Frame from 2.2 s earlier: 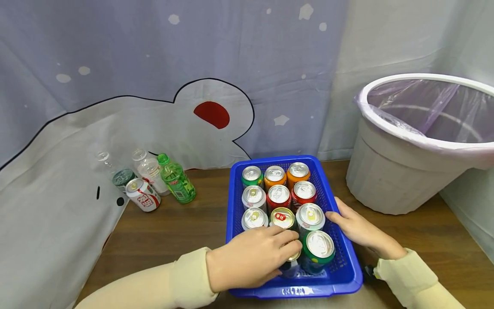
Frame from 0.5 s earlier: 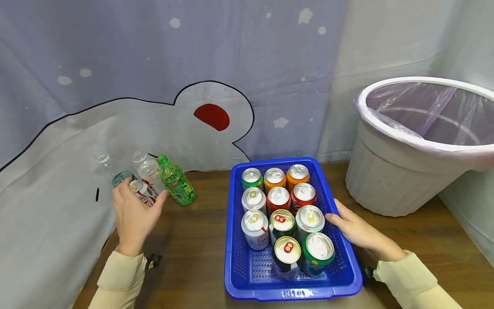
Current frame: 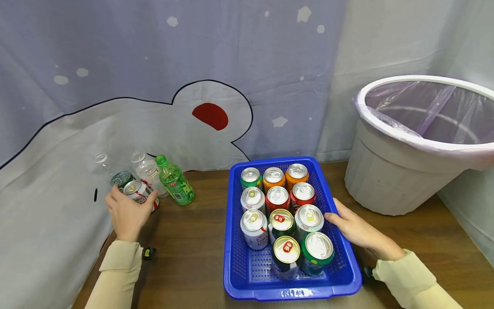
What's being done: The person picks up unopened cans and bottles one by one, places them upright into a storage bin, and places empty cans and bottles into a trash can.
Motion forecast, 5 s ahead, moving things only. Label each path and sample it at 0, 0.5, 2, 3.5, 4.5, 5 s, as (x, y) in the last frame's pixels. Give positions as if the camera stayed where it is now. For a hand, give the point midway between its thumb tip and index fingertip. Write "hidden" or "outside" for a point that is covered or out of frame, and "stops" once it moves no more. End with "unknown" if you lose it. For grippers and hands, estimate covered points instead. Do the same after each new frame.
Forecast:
white and red Diet Coke can: (141, 194) (141, 193) (141, 203) (226, 239) (253, 260) (255, 260)
left hand: (138, 187) (139, 189) (139, 198) (226, 234) (256, 257) (258, 258)

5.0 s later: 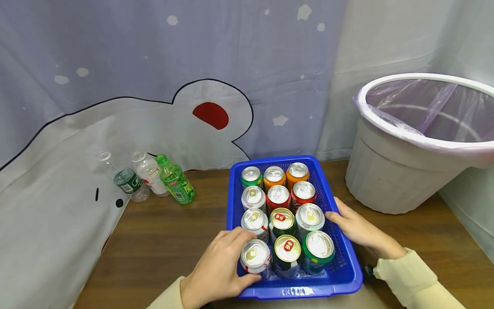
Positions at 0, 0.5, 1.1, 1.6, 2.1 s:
left hand: (259, 257) (259, 258) (259, 257) (257, 252) (239, 221)
right hand: (322, 204) (322, 204) (322, 204) (322, 204) (346, 204)

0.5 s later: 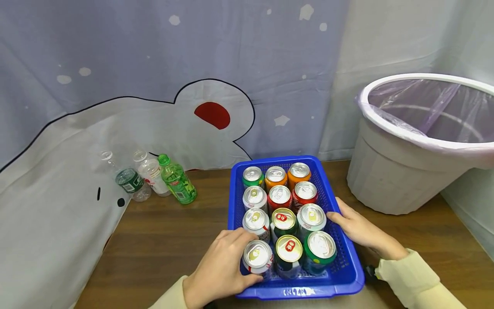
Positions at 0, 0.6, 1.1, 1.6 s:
left hand: (260, 258) (261, 257) (258, 252) (240, 221)
right hand: (323, 204) (323, 204) (323, 204) (347, 204)

